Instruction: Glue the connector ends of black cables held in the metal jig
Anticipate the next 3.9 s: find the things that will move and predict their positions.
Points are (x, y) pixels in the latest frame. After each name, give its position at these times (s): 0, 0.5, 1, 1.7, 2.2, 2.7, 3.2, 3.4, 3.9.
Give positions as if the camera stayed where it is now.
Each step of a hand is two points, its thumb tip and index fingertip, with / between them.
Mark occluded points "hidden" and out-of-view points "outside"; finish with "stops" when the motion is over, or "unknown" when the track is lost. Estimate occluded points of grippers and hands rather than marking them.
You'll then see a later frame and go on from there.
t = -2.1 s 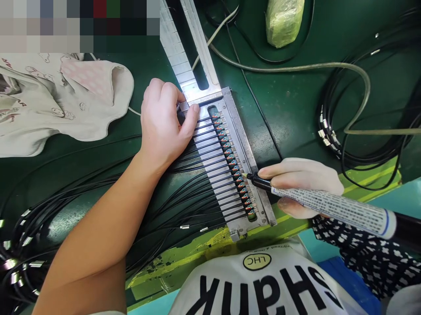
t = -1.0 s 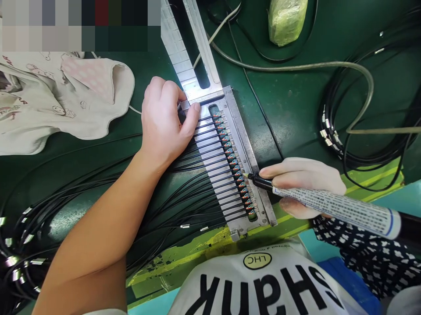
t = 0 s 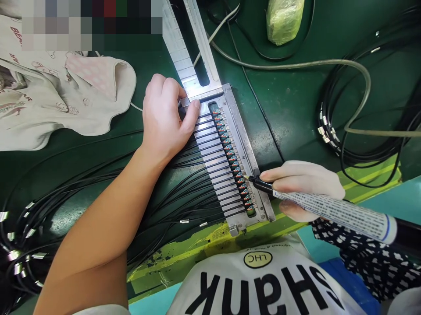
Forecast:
glue dispenser syringe: (342, 213) (342, 211) (346, 213) (344, 211) (342, 208) (342, 209) (346, 212) (351, 217) (347, 222)

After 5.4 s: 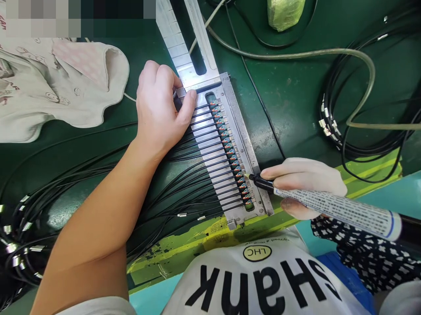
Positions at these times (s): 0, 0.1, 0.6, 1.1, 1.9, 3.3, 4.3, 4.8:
glue dispenser syringe: (345, 211) (346, 212) (349, 215) (359, 228) (352, 227) (349, 222) (354, 237) (355, 236)
right hand: (275, 203)/(272, 191) (277, 205)/(274, 192) (279, 202)/(275, 195) (289, 220)/(283, 202) (283, 214)/(278, 204) (279, 213)/(276, 198) (280, 223)/(277, 211) (282, 221)/(280, 210)

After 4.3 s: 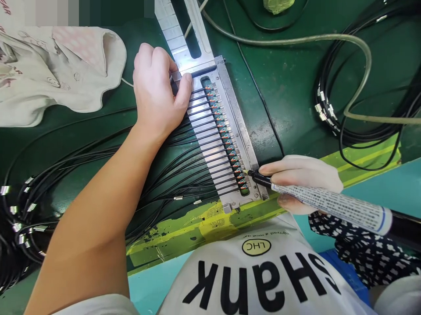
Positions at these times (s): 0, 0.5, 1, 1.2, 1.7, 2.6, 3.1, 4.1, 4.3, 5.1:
glue dispenser syringe: (342, 207) (342, 206) (344, 207) (345, 207) (344, 207) (342, 204) (348, 208) (349, 219) stops
right hand: (271, 200)/(268, 187) (274, 199)/(271, 187) (276, 199)/(273, 189) (276, 198)/(273, 189) (275, 198)/(272, 189) (272, 196)/(271, 185) (275, 199)/(274, 188) (279, 208)/(276, 196) stops

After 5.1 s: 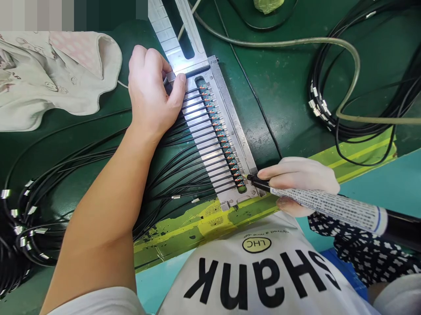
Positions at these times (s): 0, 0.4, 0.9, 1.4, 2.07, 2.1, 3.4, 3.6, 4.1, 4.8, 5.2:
glue dispenser syringe: (339, 208) (338, 207) (338, 207) (340, 209) (347, 222) (346, 221) (343, 218) (341, 216) (341, 214) (345, 217) (346, 217)
left hand: (180, 85)/(172, 78) (180, 84)/(172, 78) (182, 84)/(172, 79) (186, 82)/(173, 82) (192, 88)/(173, 85) (192, 90)/(174, 86) (185, 82)/(171, 80) (182, 82)/(172, 79) (182, 82)/(172, 77) (196, 98)/(172, 85) (189, 81)/(171, 85)
right hand: (273, 201)/(270, 188) (272, 199)/(269, 188) (271, 199)/(268, 188) (273, 203)/(270, 190) (280, 214)/(275, 198) (277, 214)/(274, 198) (275, 209)/(273, 197) (274, 204)/(271, 195) (274, 203)/(271, 194) (277, 208)/(273, 196) (276, 208)/(274, 196)

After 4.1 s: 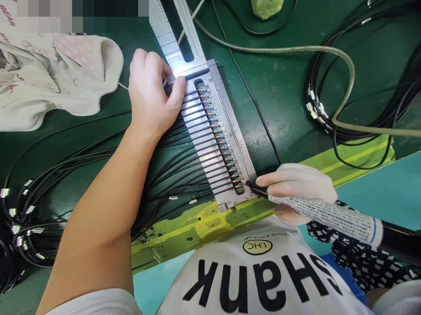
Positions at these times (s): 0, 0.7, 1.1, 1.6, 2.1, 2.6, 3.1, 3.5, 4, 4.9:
glue dispenser syringe: (336, 217) (340, 220) (341, 220) (343, 241) (339, 233) (340, 234) (339, 233) (336, 230) (336, 229) (341, 233)
left hand: (181, 85)/(172, 80) (195, 100)/(171, 88) (188, 83)/(170, 87) (189, 89)/(176, 86) (188, 85)/(174, 86) (191, 100)/(179, 84) (188, 88)/(177, 85) (188, 83)/(171, 76) (191, 82)/(169, 76) (183, 82)/(171, 77)
right hand: (271, 205)/(267, 195) (273, 210)/(269, 198) (272, 210)/(270, 198) (274, 225)/(271, 211) (272, 219)/(269, 204) (277, 223)/(271, 210) (275, 221)/(271, 208) (273, 219)/(270, 206) (274, 218)/(270, 205) (277, 221)/(271, 208)

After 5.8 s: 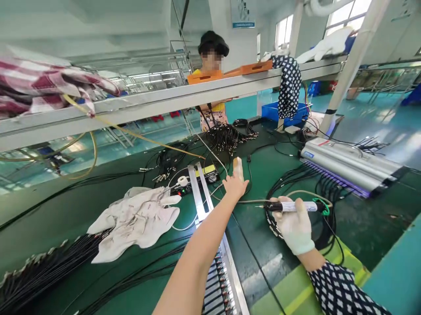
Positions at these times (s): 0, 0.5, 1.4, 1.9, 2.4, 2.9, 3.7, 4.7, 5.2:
glue dispenser syringe: (297, 207) (293, 206) (253, 207) (238, 161) (231, 165) stops
metal jig with hinged lid: (220, 276) (220, 276) (220, 276) (220, 276) (220, 276) (200, 280) (219, 278) (249, 243) hidden
tape-wrapped cardboard sleeve: (238, 170) (209, 243) (220, 274) (240, 187) (237, 181) stops
left hand: (249, 180)/(238, 171) (182, 281)/(188, 257) outside/(193, 295) (206, 263)/(200, 236) (192, 251)/(189, 232) (192, 250)/(189, 232) outside unknown
right hand: (298, 199)/(282, 200) (293, 205)/(279, 207) (247, 209)/(226, 210) (228, 192)/(232, 186) (198, 177)/(200, 170) (177, 159)/(183, 155) outside/(250, 293) (266, 261)/(264, 257) unknown

